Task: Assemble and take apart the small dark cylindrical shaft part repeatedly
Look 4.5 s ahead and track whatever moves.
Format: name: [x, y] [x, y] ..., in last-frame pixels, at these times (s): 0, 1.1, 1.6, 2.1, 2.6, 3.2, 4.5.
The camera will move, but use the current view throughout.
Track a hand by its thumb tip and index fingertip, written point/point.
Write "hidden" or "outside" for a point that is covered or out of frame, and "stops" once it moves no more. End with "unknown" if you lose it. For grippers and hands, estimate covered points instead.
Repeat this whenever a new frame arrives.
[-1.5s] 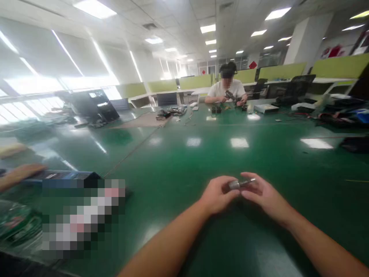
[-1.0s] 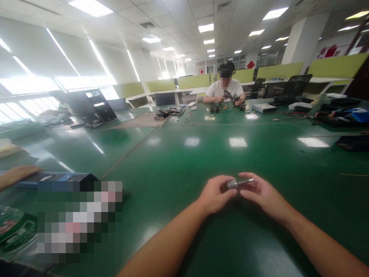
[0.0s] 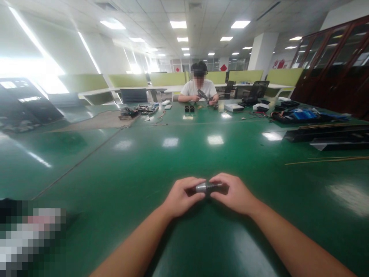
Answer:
right hand: [214, 194]/[210, 184] [212, 192]/[209, 189] [213, 193]/[211, 190] [213, 190]/[212, 188] [215, 189]/[215, 187] [215, 187]/[215, 186] [218, 179]/[218, 179]

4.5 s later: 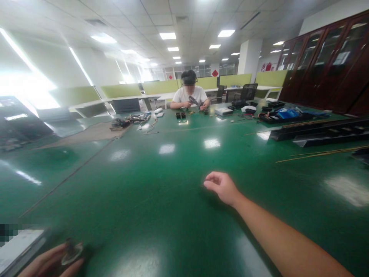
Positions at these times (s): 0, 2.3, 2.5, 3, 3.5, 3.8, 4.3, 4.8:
small dark cylindrical shaft part with silver collar: hidden [66, 262] [66, 262] [109, 211] [191, 187] stops
right hand: [203, 184]/[204, 184] [202, 192]/[196, 195] [202, 194]/[196, 196] [203, 193]/[198, 193] [208, 192]/[205, 180] [208, 194]/[204, 181] [209, 195]/[204, 183] [206, 194]/[202, 183]

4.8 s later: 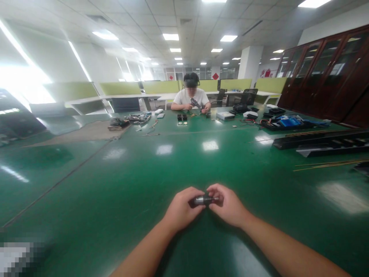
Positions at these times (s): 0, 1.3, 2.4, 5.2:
right hand: [212, 207]/[207, 194] [208, 206]/[208, 202] [212, 204]/[211, 202] [210, 202]/[203, 204]

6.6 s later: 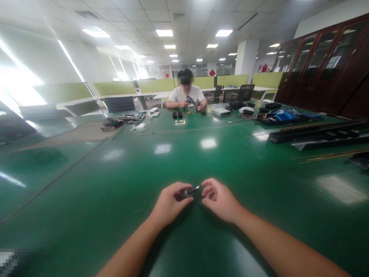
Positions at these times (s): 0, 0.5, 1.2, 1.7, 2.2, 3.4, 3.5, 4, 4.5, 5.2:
small dark cylindrical shaft part with silver collar: [187, 192] [193, 197] [194, 199] [194, 199] [194, 199] [190, 196] [190, 196] [190, 196] stops
left hand: [192, 197]/[193, 187] [195, 201]/[196, 194] [196, 203]/[199, 196] [197, 204]/[199, 196] [196, 203]/[198, 195] [195, 200]/[195, 192] [194, 199]/[195, 191] [193, 199]/[195, 191] stops
right hand: [204, 200]/[202, 186] [205, 202]/[200, 191] [203, 204]/[199, 199] [203, 202]/[200, 199] [203, 202]/[201, 198] [204, 197]/[202, 194] [204, 197]/[202, 194] [205, 197]/[203, 194] [206, 195]/[205, 193] [207, 194]/[206, 192]

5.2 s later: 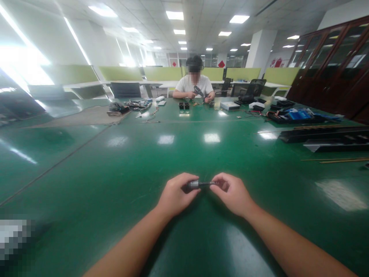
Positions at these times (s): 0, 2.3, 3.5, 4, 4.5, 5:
small dark cylindrical shaft part with silver collar: [196, 184] [36, 269] [36, 269] [104, 218] [135, 195] [195, 191]
left hand: [198, 189]/[199, 181] [146, 204]/[145, 189] unknown
right hand: [213, 187]/[212, 185] [204, 190]/[204, 190] [205, 206]/[199, 202] [205, 210]/[199, 203] [204, 208]/[199, 202] [209, 196]/[204, 181]

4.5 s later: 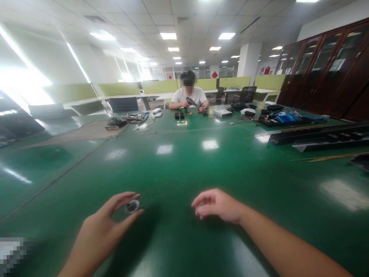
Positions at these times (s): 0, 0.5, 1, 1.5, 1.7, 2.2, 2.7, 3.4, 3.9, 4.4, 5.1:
small dark cylindrical shaft part with silver collar: [131, 205] [190, 198] [192, 198] [194, 200] [194, 200] [194, 203] [193, 202] [194, 202] [192, 201] stops
left hand: [140, 210]/[134, 195] [190, 203]/[194, 195] [191, 202]/[194, 195] [193, 204]/[196, 196] [195, 205]/[197, 198] [196, 208]/[197, 201] [195, 207]/[196, 200] [195, 207]/[196, 200] [193, 205]/[194, 198] [191, 204]/[193, 197] [190, 203]/[192, 196]
right hand: [197, 214]/[194, 208] [204, 202]/[199, 188] [203, 205]/[198, 191] [202, 205]/[197, 197] [202, 204]/[196, 195] [202, 205]/[198, 203] [203, 204]/[199, 202] [203, 205]/[200, 203] [204, 203]/[202, 202] [205, 201]/[203, 200] [206, 200]/[204, 200]

